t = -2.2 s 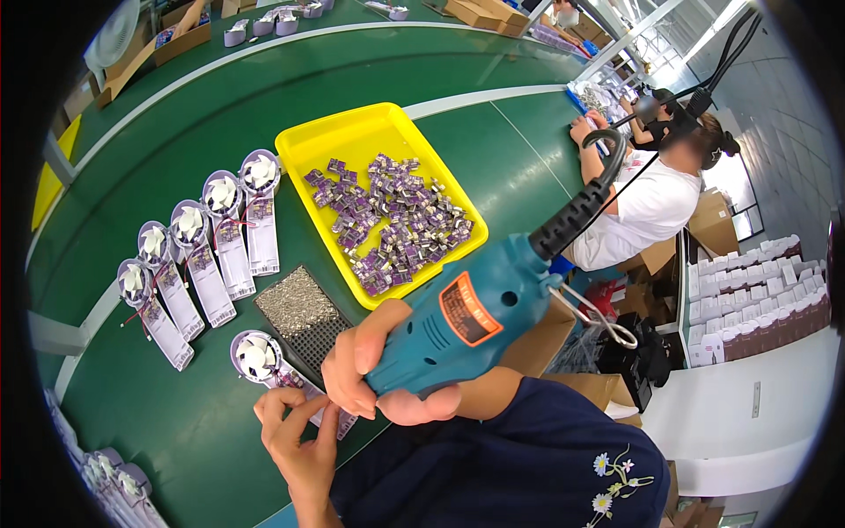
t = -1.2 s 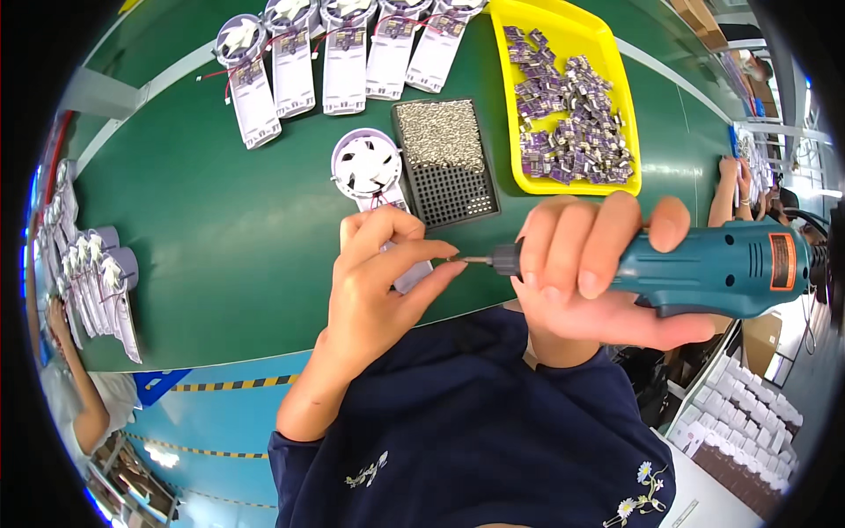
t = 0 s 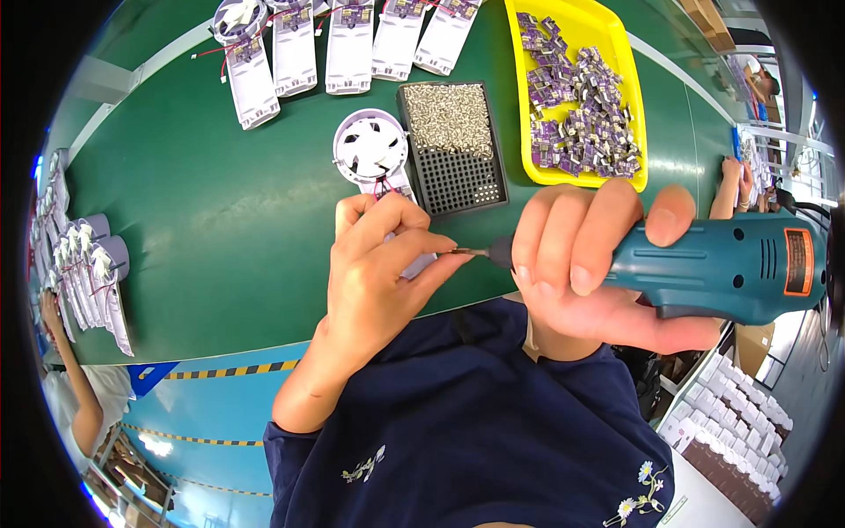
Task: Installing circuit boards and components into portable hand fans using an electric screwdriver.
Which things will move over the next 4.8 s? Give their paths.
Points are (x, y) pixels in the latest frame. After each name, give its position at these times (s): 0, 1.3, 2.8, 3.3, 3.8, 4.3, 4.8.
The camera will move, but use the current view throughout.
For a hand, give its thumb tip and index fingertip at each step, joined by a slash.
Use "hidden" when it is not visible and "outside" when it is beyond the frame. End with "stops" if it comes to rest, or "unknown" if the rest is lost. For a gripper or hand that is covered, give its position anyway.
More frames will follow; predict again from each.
teal electric screwdriver: (687, 268) (679, 296) (625, 225) (621, 235) (602, 250) (611, 232) (620, 227)
lilac hand fan: (384, 187) (387, 191) (394, 198) (394, 199) (393, 201) (389, 205) (386, 205)
left hand: (453, 261)/(443, 245) (444, 257)/(444, 239) (399, 231)/(398, 188) (394, 227)/(396, 192) (394, 232)/(395, 194) (387, 240)/(390, 199) (384, 241)/(387, 200)
right hand: (703, 373)/(675, 233) (692, 403)/(673, 258) (679, 367)/(622, 172) (660, 376)/(610, 169) (624, 387)/(585, 187) (638, 353)/(600, 184) (645, 348)/(611, 182)

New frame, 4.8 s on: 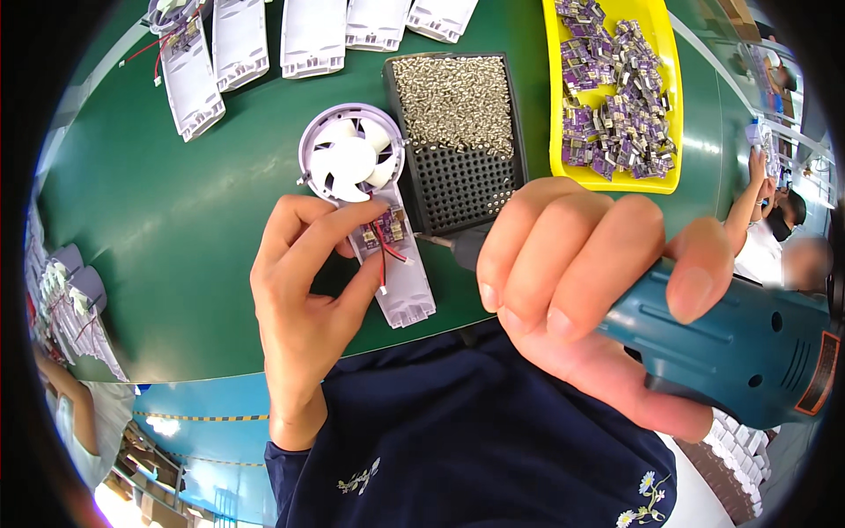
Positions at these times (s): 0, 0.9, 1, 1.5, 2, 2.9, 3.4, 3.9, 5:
teal electric screwdriver: (687, 337) (680, 297) (682, 298) (674, 292) (669, 292) (641, 414) (623, 437) (578, 446) (529, 466)
lilac hand fan: (374, 214) (371, 215) (373, 213) (374, 215) (374, 214) (382, 210) (391, 206) (395, 205) (404, 205)
small purple circuit board: (383, 230) (378, 229) (380, 228) (380, 231) (382, 231) (388, 226) (396, 219) (397, 218) (408, 218)
left hand: (373, 256)/(373, 211) (350, 252)/(335, 238) (368, 252)/(347, 249) (357, 247)/(349, 223) (374, 255)/(366, 214) (383, 244)/(376, 212) (392, 240)/(379, 211) (393, 242)/(382, 207) (395, 235)/(387, 205)
right hand: (664, 461)/(707, 308) (697, 433)/(728, 264) (701, 432)/(734, 259) (684, 453)/(709, 277) (696, 449)/(720, 260) outside/(679, 465) outside/(666, 487) outside/(578, 514) outside/(461, 482)

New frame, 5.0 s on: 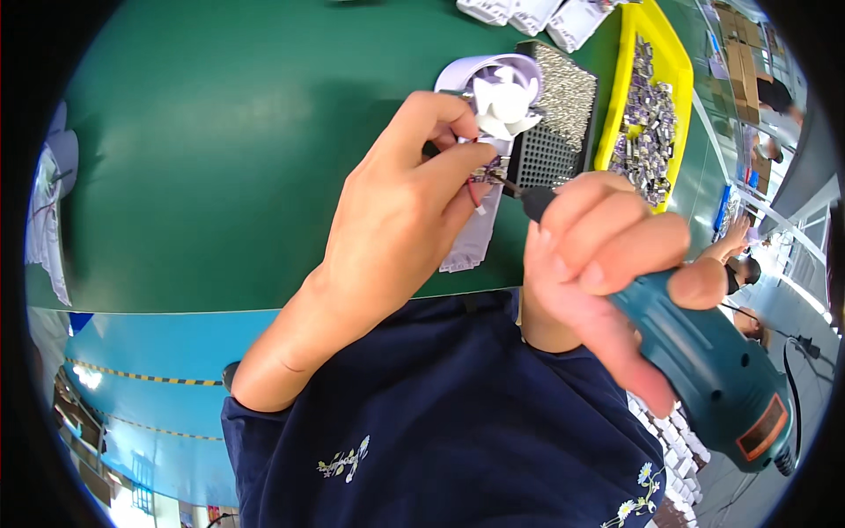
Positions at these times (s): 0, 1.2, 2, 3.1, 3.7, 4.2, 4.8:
teal electric screwdriver: (673, 337) (693, 255) (698, 256) (690, 253) (693, 243) (688, 230) (691, 227)
lilac hand fan: (485, 158) (418, 151) (456, 158) outside outside stops
small purple circuit board: (487, 170) hidden (465, 168) outside outside stops
left hand: (469, 182)/(486, 150) (398, 162)/(391, 136) (443, 175)/(445, 143) unknown
right hand: (645, 442)/(711, 288) (684, 295)/(683, 225) (698, 294)/(702, 225) (696, 291)/(694, 224) (703, 274)/(695, 213) (702, 260)/(687, 198) (703, 254)/(686, 195)

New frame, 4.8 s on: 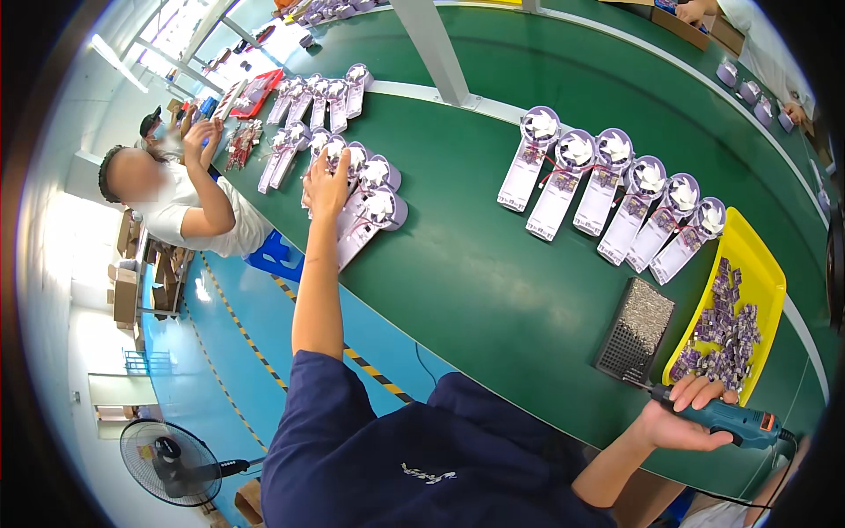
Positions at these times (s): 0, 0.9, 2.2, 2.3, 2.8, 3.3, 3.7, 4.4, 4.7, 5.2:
teal electric screwdriver: (723, 417) (727, 435) (725, 326) (724, 327) (740, 331) (711, 349) (569, 338) (589, 333) (579, 333) (582, 331)
lilac hand fan: (367, 227) (367, 227) (552, 345) (549, 346) (548, 348) (559, 342) (548, 357) (549, 348) (547, 355) (547, 357)
small purple circuit board: hidden hidden hidden hidden hidden (658, 363) (620, 358) (558, 349) stops
left hand: (349, 152)/(325, 148) (391, 238)/(377, 204) (532, 352)/(546, 347) (529, 350)/(542, 347) (534, 344)/(538, 338) (545, 333)/(546, 326) (538, 333)/(548, 319) (548, 332)/(552, 323) stops
right hand: (730, 441)/(726, 390) (725, 470)/(738, 406) (703, 352)/(728, 344) (703, 352)/(726, 345) (716, 351)/(736, 343) (661, 372)/(687, 352) (561, 369)/(582, 329) (557, 362)/(586, 334) stops

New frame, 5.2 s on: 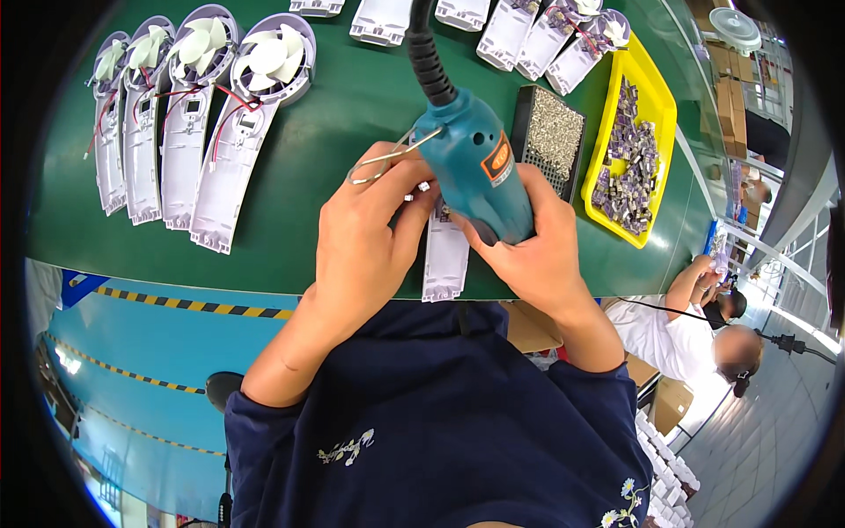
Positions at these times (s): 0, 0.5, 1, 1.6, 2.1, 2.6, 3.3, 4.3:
teal electric screwdriver: (478, 172) (471, 169) (452, 172) (690, 233) (686, 276) (689, 295) (686, 335) (649, 332)
lilac hand fan: (446, 227) (445, 229) (446, 229) (448, 195) stops
left hand: (426, 192)/(428, 178) (423, 194)/(429, 177) (428, 213)/(431, 187) (436, 217)/(444, 186) (439, 227)/(448, 188) (460, 273)/(474, 257) (457, 290)/(471, 263) (427, 221)/(454, 191)
right hand: (456, 225)/(483, 179) (456, 221)/(479, 176) (461, 223)/(480, 179) (669, 290)/(641, 171) (718, 344)/(715, 243) (716, 360)/(715, 267) (687, 408)/(694, 330) (620, 422)/(654, 294)

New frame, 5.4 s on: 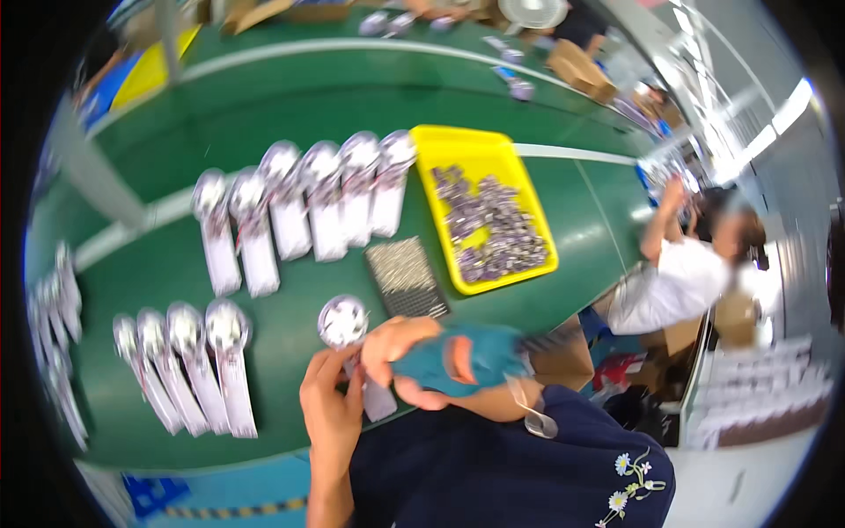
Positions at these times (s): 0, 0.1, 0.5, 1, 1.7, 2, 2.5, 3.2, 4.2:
teal electric screwdriver: (446, 360) (475, 326) (505, 316) (521, 308) (511, 313) (534, 206) (487, 182) (514, 210) (397, 302)
lilac hand fan: (357, 356) (350, 359) (336, 363) (260, 339) (171, 246) (185, 242) stops
lilac hand fan: (232, 366) (232, 366) (232, 366) (232, 366) (232, 366) (232, 366) (232, 366) (367, 355) (377, 353)
small purple circuit board: (355, 363) (354, 363) (337, 368) (259, 345) (171, 248) (185, 239) stops
left hand: (357, 370)/(354, 351) (350, 368)/(349, 351) (336, 372)/(331, 356) (260, 348)/(252, 324) (166, 245)/(167, 232) (152, 267)/(144, 232) (252, 391)/(223, 364) (368, 380)/(349, 353) (366, 359)/(363, 350)
right hand: (453, 415)/(391, 352) (484, 384)/(411, 331) (520, 338)/(466, 324) (543, 306)/(504, 303) (530, 314)/(490, 310) (509, 240)/(515, 218) (484, 212)/(492, 185) (503, 230)/(503, 221) (412, 347)/(401, 314)

